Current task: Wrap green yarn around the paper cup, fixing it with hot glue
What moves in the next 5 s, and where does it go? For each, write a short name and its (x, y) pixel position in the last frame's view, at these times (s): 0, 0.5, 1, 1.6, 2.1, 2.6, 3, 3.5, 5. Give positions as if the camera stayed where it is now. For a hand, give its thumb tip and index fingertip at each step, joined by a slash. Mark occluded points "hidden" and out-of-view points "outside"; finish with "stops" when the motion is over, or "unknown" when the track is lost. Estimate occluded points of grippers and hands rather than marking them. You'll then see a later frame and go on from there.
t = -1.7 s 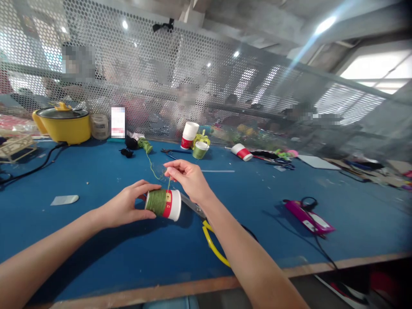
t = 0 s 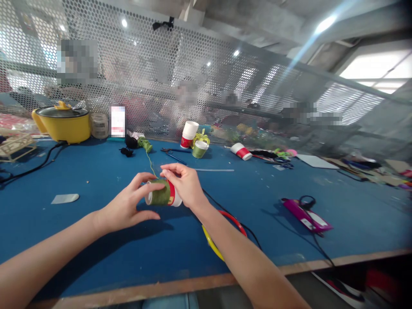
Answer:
red and white paper cup wrapped in green yarn: (164, 192) (161, 195) (165, 206) (158, 199) (156, 195) (154, 191) (153, 190) (154, 190) (150, 186)
blue hot glue gun: hidden hidden hidden (183, 173) (185, 168) (185, 166) (186, 174) (186, 176) (185, 182)
left hand: (158, 213)/(164, 187) (157, 204)/(156, 185) (155, 215)/(165, 192) (147, 207)/(158, 188) (145, 204)/(155, 185) (143, 198)/(154, 181) (143, 195)/(153, 180) (144, 194)/(154, 180) (146, 195)/(148, 177)
right hand: (163, 171)/(160, 168) (161, 175)/(156, 171) (159, 177)/(156, 173) (189, 159)/(189, 164) (188, 177)/(188, 176) (183, 173)/(185, 173) (182, 184)/(186, 189) (180, 186)/(188, 191) (180, 192)/(190, 198)

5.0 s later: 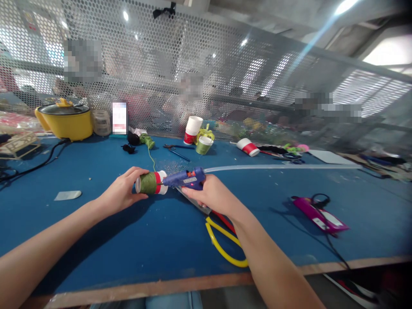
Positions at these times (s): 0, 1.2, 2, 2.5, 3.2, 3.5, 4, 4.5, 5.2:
red and white paper cup wrapped in green yarn: (152, 183) (155, 186) (155, 185) (155, 186) (164, 195) (163, 197) (163, 198) (165, 197) (163, 202)
blue hot glue gun: (187, 179) (185, 171) (186, 162) (185, 163) stops
left hand: (148, 192)/(150, 173) (147, 194)/(155, 178) (145, 195)/(154, 177) (145, 195)/(154, 177) (148, 199)/(166, 186) (149, 200)/(164, 187) (155, 209)/(161, 184) (154, 206)/(161, 184) (158, 216)/(158, 194)
right hand: (183, 189)/(193, 195) (181, 181)/(188, 187) (184, 164)/(187, 172) (172, 168)/(176, 168) (156, 169)/(154, 184) (155, 179)/(159, 179) (167, 169)/(171, 171) (165, 171)/(169, 175) (167, 164)/(170, 169)

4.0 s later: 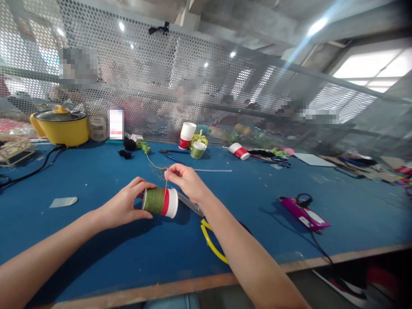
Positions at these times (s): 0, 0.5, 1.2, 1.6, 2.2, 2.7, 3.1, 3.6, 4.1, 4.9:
left hand: (152, 213)/(158, 188) (151, 209)/(158, 188) (155, 220)/(155, 198) (156, 220)/(157, 196) (151, 214)/(158, 191) (151, 211)/(161, 192) (147, 203)/(160, 190) (158, 207)/(153, 180) (155, 210)/(159, 189) (148, 207)/(156, 188)
right hand: (163, 173)/(167, 175) (161, 175)/(165, 180) (163, 168)/(167, 173) (162, 170)/(165, 175) (159, 178)/(163, 182) (158, 181)/(161, 184) (159, 177)/(163, 181) (158, 176)/(162, 180) (154, 178)/(158, 181) (186, 175)/(189, 178)

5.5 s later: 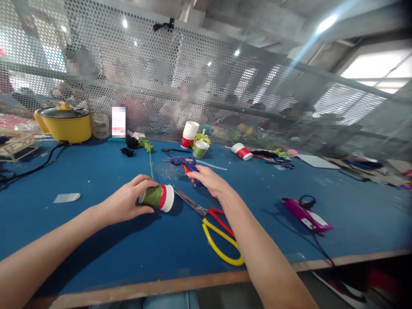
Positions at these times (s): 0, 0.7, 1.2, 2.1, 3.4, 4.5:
red and white paper cup wrapped in green yarn: (158, 197) (152, 187) (152, 188) (151, 188) (148, 183) (152, 188)
blue hot glue gun: (186, 164) (186, 170) (183, 173) (184, 174) (181, 178) (182, 173)
left hand: (151, 206)/(158, 186) (144, 194)/(153, 181) (144, 193)/(153, 181) (145, 193)/(152, 179) (147, 191)/(147, 176) (144, 195)/(153, 183)
right hand: (187, 174)/(188, 174) (180, 179)/(185, 185) (179, 182)/(186, 189) (179, 184)/(186, 190) (178, 188)/(188, 196) (178, 183)/(183, 189)

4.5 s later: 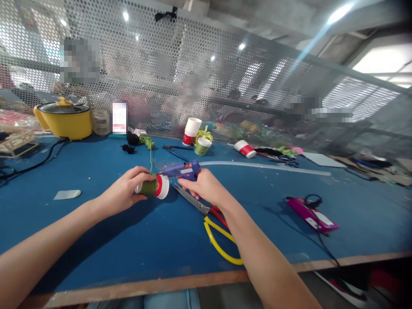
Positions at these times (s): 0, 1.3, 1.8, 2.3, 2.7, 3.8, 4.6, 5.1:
red and white paper cup wrapped in green yarn: (153, 185) (154, 184) (160, 191) (160, 191) (163, 196) (165, 192) (162, 186) (158, 184)
left hand: (145, 192)/(154, 180) (149, 192)/(153, 176) (149, 197)/(161, 186) (155, 201)/(157, 180) (156, 205)/(162, 184) (154, 200)/(166, 187) (150, 193)/(161, 179) (155, 192)/(153, 177)
right hand: (179, 181)/(185, 187) (186, 170)/(188, 177) (155, 165)/(157, 180) (167, 156)/(168, 163) (162, 162)/(164, 170) (160, 168)/(163, 175) (158, 166)/(161, 170) (157, 167)/(158, 172)

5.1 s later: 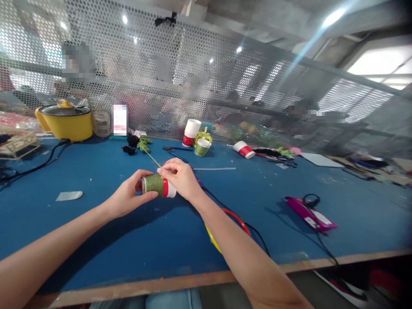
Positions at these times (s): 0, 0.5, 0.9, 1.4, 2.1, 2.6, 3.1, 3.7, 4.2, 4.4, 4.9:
red and white paper cup wrapped in green yarn: (159, 185) (162, 194) (164, 201) (164, 202) (160, 190) (157, 184) (155, 182) stops
blue hot glue gun: hidden hidden hidden (187, 174) (186, 168) (192, 166) (189, 170) (189, 172) stops
left hand: (157, 193)/(155, 178) (155, 204)/(163, 181) (154, 212)/(167, 188) (155, 212)/(165, 190) (152, 198)/(159, 181) (150, 192)/(155, 176) (149, 188)/(154, 174) (149, 191)/(154, 173) (150, 192)/(152, 174) (150, 192)/(151, 173) (151, 191)/(148, 173)
right hand: (158, 168)/(159, 173) (157, 172)/(157, 176) (150, 169)/(152, 171) (168, 148)/(170, 156) (192, 177)/(190, 177) (186, 177)/(185, 177) (184, 180)/(188, 185) (184, 182)/(188, 186) (185, 184)/(190, 187) (185, 185)/(190, 189) (186, 186)/(191, 190)

